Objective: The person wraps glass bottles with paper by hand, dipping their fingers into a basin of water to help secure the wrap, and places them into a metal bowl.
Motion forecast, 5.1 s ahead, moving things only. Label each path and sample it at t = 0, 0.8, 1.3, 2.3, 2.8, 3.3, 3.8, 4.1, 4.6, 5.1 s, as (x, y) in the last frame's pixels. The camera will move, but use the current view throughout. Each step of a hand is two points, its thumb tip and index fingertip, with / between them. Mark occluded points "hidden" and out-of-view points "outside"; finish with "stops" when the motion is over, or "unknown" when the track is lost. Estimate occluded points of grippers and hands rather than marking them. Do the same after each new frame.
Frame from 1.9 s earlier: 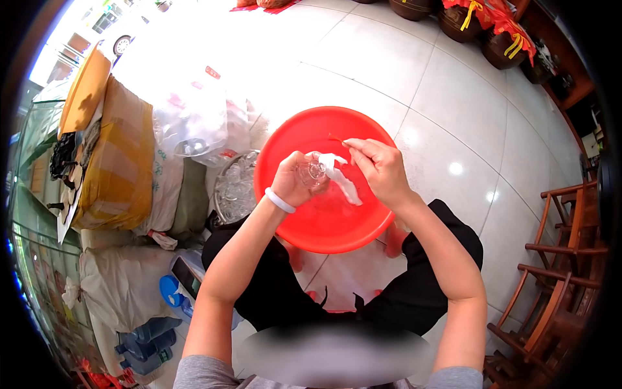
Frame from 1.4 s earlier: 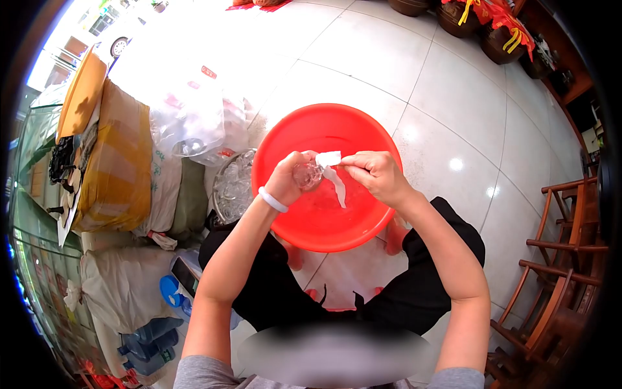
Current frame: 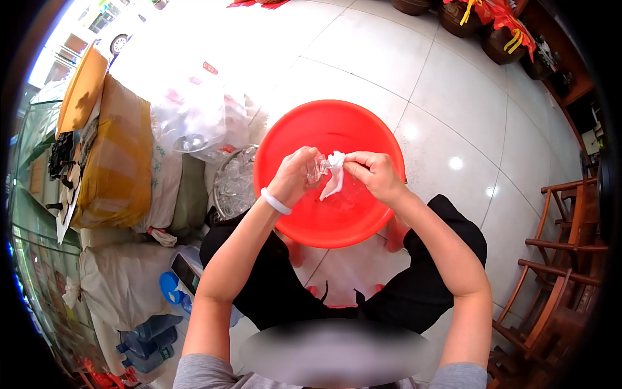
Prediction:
white paper tissue: (334, 175) (336, 177) (327, 174) (336, 182) (369, 163) (352, 174) (349, 178) (351, 181) (348, 177) (347, 172)
left hand: (309, 147)/(317, 159) (312, 152)/(321, 164) (303, 147)/(315, 154) (310, 147)/(323, 156) (296, 146)/(311, 158) (300, 145)/(319, 153) (299, 144)/(315, 155) (300, 145)/(317, 155) (302, 144)/(317, 155) (305, 144)/(318, 160)
right hand: (347, 164)/(341, 166) (345, 167)/(340, 173) (359, 159)/(356, 161) (348, 161)/(342, 167) (367, 143)/(363, 153) (352, 158)/(350, 163) (349, 163)/(345, 166) (349, 164)/(346, 168) (349, 165)/(346, 166) (353, 166)/(354, 168)

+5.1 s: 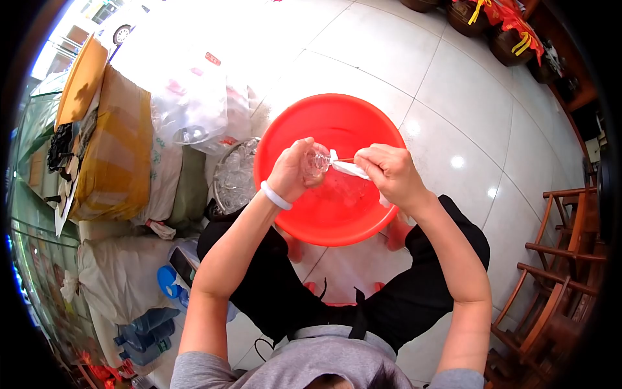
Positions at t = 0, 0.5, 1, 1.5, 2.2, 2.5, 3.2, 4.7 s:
small clear glass bottle: (315, 162) (322, 168) (318, 169) (321, 175) (317, 165) (318, 169) (312, 169) (318, 169)
white paper tissue: (352, 170) (345, 173) (358, 194) (343, 184) (356, 180) (352, 182) (349, 176) (359, 183)
left hand: (309, 139)/(322, 156) (316, 144)/(330, 160) (313, 144)/(328, 158) (318, 151)/(332, 170) (307, 146)/(324, 157) (311, 147)/(328, 159) (306, 146)/(323, 159) (310, 146)/(330, 158)
right hand: (359, 164)/(360, 166) (350, 168)/(352, 169) (347, 158)/(339, 166) (342, 180)/(342, 178) (359, 164)/(355, 159) (355, 170)/(355, 172) (364, 163)/(359, 163) (369, 169)/(364, 165)

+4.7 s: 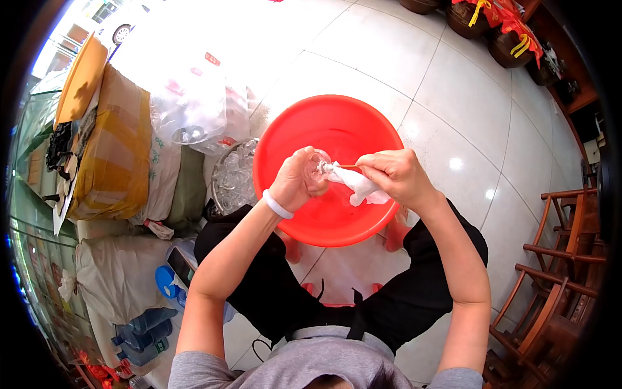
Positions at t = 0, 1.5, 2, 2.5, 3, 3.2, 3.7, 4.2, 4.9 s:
white paper tissue: (358, 184) (352, 197) (345, 197) (351, 190) (358, 199) (351, 192) (352, 183) (338, 189) (339, 190)
left hand: (309, 146)/(328, 159) (315, 153)/(326, 161) (312, 152)/(328, 158) (313, 148)/(336, 163) (313, 152)/(330, 168) (312, 149)/(331, 158) (306, 148)/(329, 163) (315, 151)/(333, 167) (319, 165)/(335, 169)
right hand: (367, 170)/(363, 166) (346, 172)/(340, 176) (342, 181)/(335, 180) (350, 170)/(348, 168) (347, 175)/(341, 177) (346, 164)/(338, 169) (351, 169)/(351, 170) (357, 179)/(351, 175) (353, 177)/(347, 175)

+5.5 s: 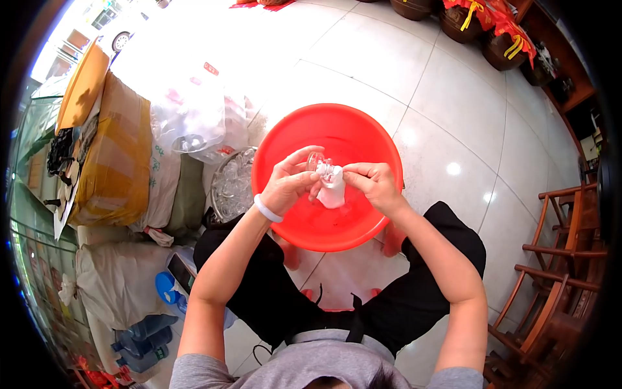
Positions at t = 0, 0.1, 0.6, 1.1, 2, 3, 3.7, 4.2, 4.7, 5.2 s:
small clear glass bottle: (319, 167) (320, 169) (321, 175) (319, 169) (322, 169) (322, 173) (323, 172) (319, 186) (322, 174) (326, 174)
left hand: (316, 174)/(323, 151) (316, 174)/(322, 153) (317, 167)/(335, 168) (316, 170)/(322, 156) (322, 178)/(325, 155) (326, 189)/(324, 154) (323, 186)/(328, 160) (321, 194)/(328, 172) (325, 188)/(325, 157) (328, 189)/(326, 157)
right hand: (348, 173)/(341, 176) (351, 174)/(346, 174) (352, 182)/(348, 179) (351, 174)/(345, 175) (351, 171)/(340, 173) (349, 177)/(337, 180) (350, 178)/(341, 179) (350, 192)/(345, 186) (351, 177)/(343, 179) (358, 178)/(350, 179)

